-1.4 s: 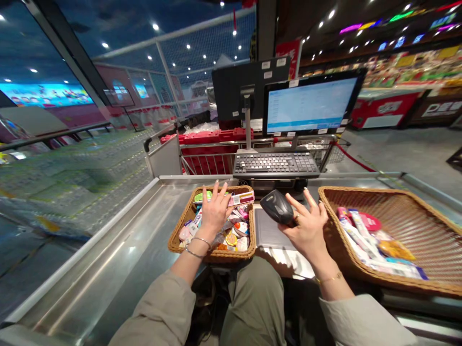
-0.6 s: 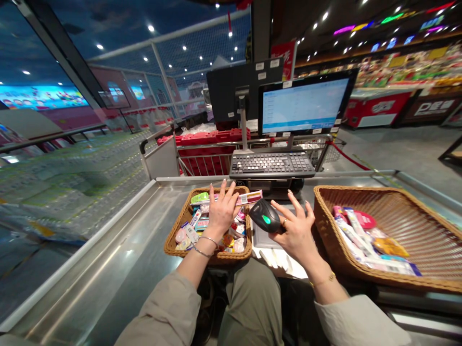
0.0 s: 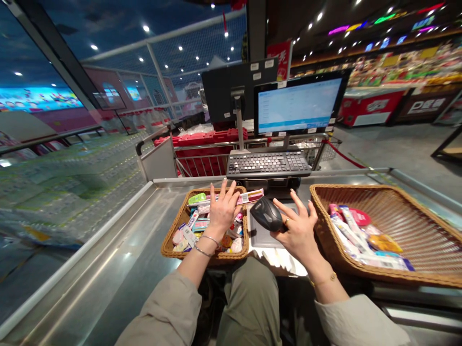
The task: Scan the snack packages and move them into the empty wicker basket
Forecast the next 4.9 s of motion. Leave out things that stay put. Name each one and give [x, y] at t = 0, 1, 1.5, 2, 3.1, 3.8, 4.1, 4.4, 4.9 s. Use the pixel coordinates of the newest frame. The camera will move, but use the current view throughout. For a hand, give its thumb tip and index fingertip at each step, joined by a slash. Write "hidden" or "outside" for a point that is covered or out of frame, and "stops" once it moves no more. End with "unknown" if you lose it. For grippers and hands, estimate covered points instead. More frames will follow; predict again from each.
black handheld barcode scanner: [267, 214] [329, 207] [389, 211] [447, 228] [334, 199] [281, 196] [279, 199] stops
dark red snack stick pack: [250, 197] [291, 195] [329, 205] [364, 216] hidden hidden hidden hidden hidden
white and blue snack stick pack: hidden [215, 230] [215, 230] [215, 230] [215, 230] [215, 230] [215, 230] [215, 230] [230, 219]
left hand: [241, 204]/[241, 193] [280, 200]/[282, 189] [310, 205]/[314, 196] [336, 206]/[356, 192] [243, 203]/[242, 189] [212, 204]/[211, 199] [213, 209]/[213, 204] [216, 218]/[220, 213] [224, 223]/[224, 219]
right hand: [274, 223]/[271, 217] [328, 219]/[332, 207] [373, 222]/[390, 219] [417, 236]/[444, 235] [324, 210]/[334, 211] [276, 206]/[283, 206] [275, 208]/[281, 209] [275, 209]/[281, 208] [278, 210]/[285, 210]

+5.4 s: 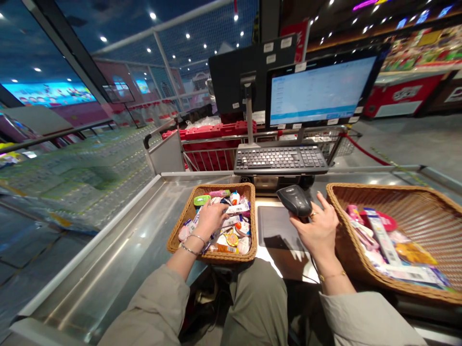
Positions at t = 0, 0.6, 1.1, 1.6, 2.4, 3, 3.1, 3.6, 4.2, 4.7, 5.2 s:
black handheld barcode scanner: [295, 201] [280, 207] [278, 209] [278, 210] [291, 206] [351, 201] [360, 203] [451, 221] outside outside [415, 214]
white and blue snack stick pack: [237, 209] [244, 190] [253, 189] [255, 188] [262, 187] [293, 188] [299, 189] [337, 203] [382, 229] [375, 238] [375, 238]
left hand: [227, 214]/[229, 210] [229, 198]/[236, 191] [236, 196]/[243, 190] [238, 196]/[245, 190] [243, 193]/[251, 188] [271, 193]/[282, 186] [274, 193]/[285, 187] [310, 200]/[323, 196] [361, 215]/[377, 216] [337, 213]/[356, 205] [281, 217]/[290, 203]
right hand: [291, 213]/[297, 214] [283, 219]/[283, 212] [282, 220]/[281, 214] [283, 220]/[281, 216] [293, 216]/[294, 209] [340, 214]/[349, 215] [347, 216]/[358, 218] [416, 230]/[439, 236] outside outside [392, 225]/[406, 232]

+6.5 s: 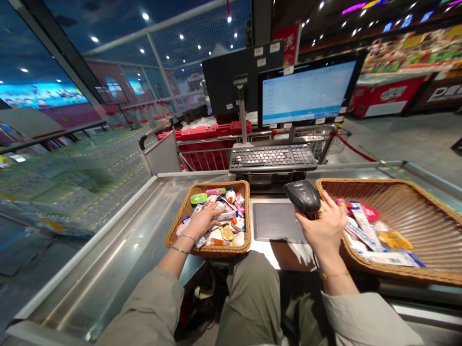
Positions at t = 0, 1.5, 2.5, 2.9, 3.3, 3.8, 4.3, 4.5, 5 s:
black handheld barcode scanner: [303, 196] [297, 200] [282, 206] [281, 207] [280, 209] [287, 205] [318, 201] [333, 203] [385, 209]
white and blue snack stick pack: [222, 216] [237, 191] [254, 185] [255, 184] [257, 184] [260, 184] [275, 186] [285, 188] [315, 201]
left hand: [219, 222]/[225, 209] [228, 197]/[232, 190] [244, 191]/[248, 186] [247, 192]/[249, 186] [247, 191]/[249, 185] [249, 189]/[253, 184] [262, 188]/[268, 183] [273, 190]/[279, 184] [298, 197]/[306, 193]
right hand: [296, 208]/[304, 209] [293, 211]/[298, 212] [285, 218]/[284, 212] [285, 218]/[283, 213] [285, 219]/[283, 216] [290, 217]/[289, 210] [317, 214]/[320, 209] [326, 214]/[334, 207] [367, 221]/[381, 222]

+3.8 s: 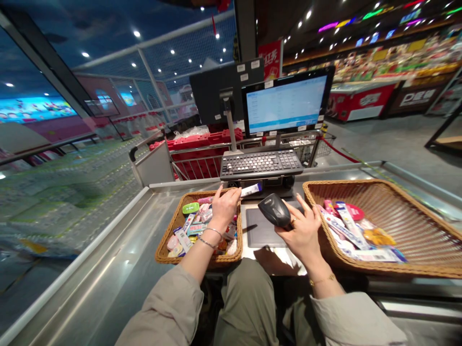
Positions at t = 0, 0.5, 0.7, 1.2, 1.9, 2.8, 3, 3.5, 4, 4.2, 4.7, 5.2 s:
black handheld barcode scanner: [275, 210] [303, 205] [317, 205] [362, 209] [426, 226] [370, 210] [350, 205] [305, 200] [269, 200] [264, 203] [265, 205] [265, 207]
white and blue snack stick pack: [250, 190] [264, 191] [273, 193] [302, 204] [346, 220] [329, 214] stops
pale pink and white snack packet: hidden hidden hidden hidden hidden hidden hidden hidden [211, 212] [211, 212] [213, 211] [222, 200]
left hand: [239, 196]/[243, 190] [252, 195]/[257, 189] [261, 196]/[267, 190] [285, 202]/[293, 198] [330, 210]/[347, 211] [289, 219]/[296, 205] [272, 218]/[278, 202] [224, 211]/[226, 196] [212, 216]/[207, 202] [210, 217]/[205, 207] [210, 216]/[208, 210] [218, 205]/[218, 195]
right hand: [278, 221]/[277, 214] [303, 217]/[305, 212] [312, 217]/[318, 210] [348, 221]/[360, 221] [402, 234]/[419, 238] [358, 221]/[370, 221] [341, 219]/[350, 223] [299, 212]/[306, 214] [268, 211]/[272, 209] [263, 213]/[266, 210] [264, 216]/[267, 216] [265, 217]/[267, 216]

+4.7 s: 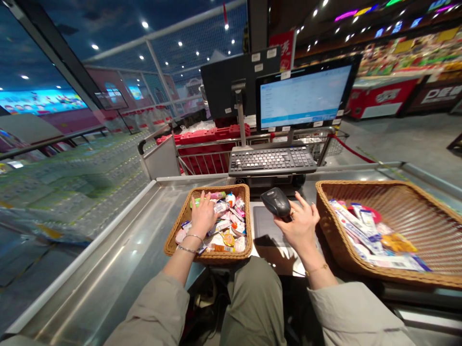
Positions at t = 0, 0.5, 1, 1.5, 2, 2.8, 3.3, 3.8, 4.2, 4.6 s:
black handheld barcode scanner: [276, 203] [277, 205] [271, 209] [270, 211] [271, 211] [272, 212] [301, 204] [346, 203] [378, 208] [419, 218]
pale pink and white snack packet: [221, 207] [231, 197] [245, 192] [248, 191] [250, 191] [251, 190] [263, 189] [283, 190] [302, 193] [334, 203]
left hand: [218, 212]/[216, 206] [227, 201]/[227, 191] [239, 198]/[239, 187] [242, 198]/[242, 187] [244, 198]/[243, 187] [245, 198]/[245, 186] [257, 197]/[256, 184] [274, 196]/[276, 183] [289, 197]/[296, 184] [319, 203]/[330, 193]
right hand: [276, 214]/[279, 214] [277, 216]/[279, 215] [276, 220]/[274, 216] [276, 222]/[273, 217] [276, 223]/[274, 219] [278, 222]/[276, 219] [300, 216]/[302, 210] [333, 216]/[344, 217] [363, 221]/[375, 223] [397, 229]/[411, 232]

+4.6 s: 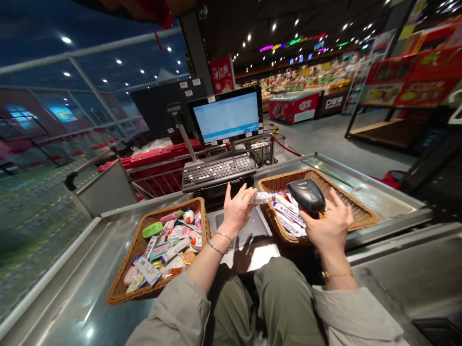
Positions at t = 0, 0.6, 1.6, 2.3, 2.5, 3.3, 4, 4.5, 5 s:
black handheld barcode scanner: [307, 196] [333, 198] [279, 189] [234, 197] [231, 200] [232, 202] [232, 203] [230, 205] [229, 206]
pale pink and white snack packet: [263, 198] [290, 201] hidden hidden hidden hidden hidden hidden hidden
small white snack packet: hidden hidden hidden hidden hidden [199, 216] [197, 216] [190, 220] [185, 227]
left hand: [253, 201]/[258, 191] [278, 204]/[287, 192] [232, 210]/[230, 196] [192, 220]/[191, 206] [197, 222]/[197, 208] [203, 224]/[203, 218] [194, 219]/[196, 219] [183, 227]/[186, 224] [178, 234]/[176, 231]
right hand: [298, 207]/[306, 207] [321, 206]/[331, 204] [273, 199]/[280, 201] [232, 207]/[237, 206] [230, 209]/[235, 209] [231, 213]/[236, 213] [231, 213]/[235, 213] stops

